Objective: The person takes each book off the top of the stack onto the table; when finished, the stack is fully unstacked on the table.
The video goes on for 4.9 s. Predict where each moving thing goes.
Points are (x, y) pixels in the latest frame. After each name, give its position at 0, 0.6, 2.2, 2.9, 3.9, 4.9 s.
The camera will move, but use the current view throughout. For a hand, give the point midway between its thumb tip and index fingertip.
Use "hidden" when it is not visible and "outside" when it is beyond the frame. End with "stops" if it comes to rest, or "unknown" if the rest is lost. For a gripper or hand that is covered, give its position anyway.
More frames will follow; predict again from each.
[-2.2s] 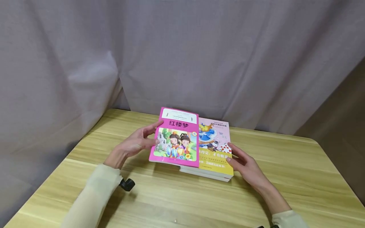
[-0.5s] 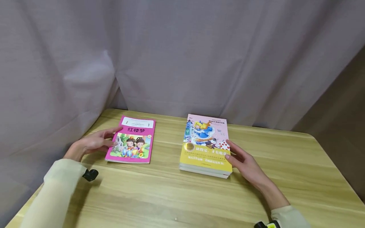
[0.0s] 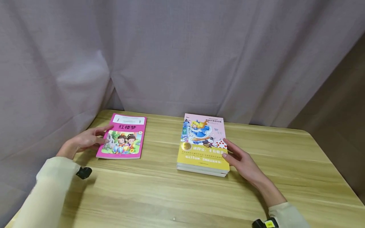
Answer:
magenta book with two cartoon children: (124, 135) (119, 133) (112, 132) stops

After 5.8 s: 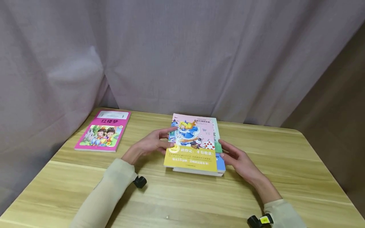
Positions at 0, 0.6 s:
pink and yellow Alice book: (192, 141) (185, 137)

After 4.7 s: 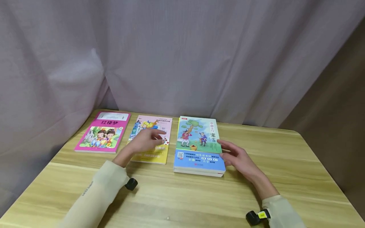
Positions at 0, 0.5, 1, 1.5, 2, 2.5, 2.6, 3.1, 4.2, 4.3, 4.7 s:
green and blue fables book: (198, 143) (200, 144) (205, 145) (207, 146) (209, 149) (216, 146) (220, 143) (241, 137) (243, 150) stops
left hand: (171, 137) (185, 140) (186, 143) stops
right hand: (224, 147) (221, 144) (226, 146) (228, 142) (229, 145) (237, 142) (241, 140) (263, 135) (262, 145) stops

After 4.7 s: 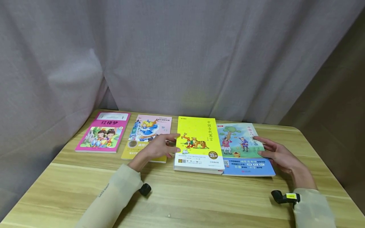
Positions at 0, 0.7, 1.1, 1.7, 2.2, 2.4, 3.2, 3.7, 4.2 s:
yellow book with tiger illustration: (198, 142) (198, 142) (198, 142) (198, 142) (198, 143) (198, 143) (205, 144) (206, 144) (210, 144)
right hand: (260, 143) (262, 145) (251, 135) (225, 140) (217, 143) (218, 143) (226, 144) (226, 143) (230, 141)

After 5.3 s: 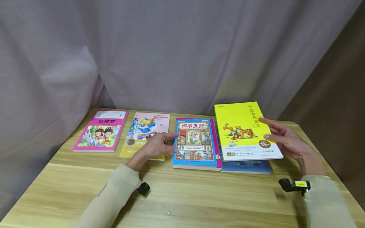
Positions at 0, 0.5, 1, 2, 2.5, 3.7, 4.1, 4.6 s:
yellow book with tiger illustration: (244, 130) (271, 138) (282, 146) (286, 146) (281, 146) stops
right hand: (266, 127) (295, 136) (304, 144) (304, 141) (307, 138) (222, 140) (219, 141) (219, 141)

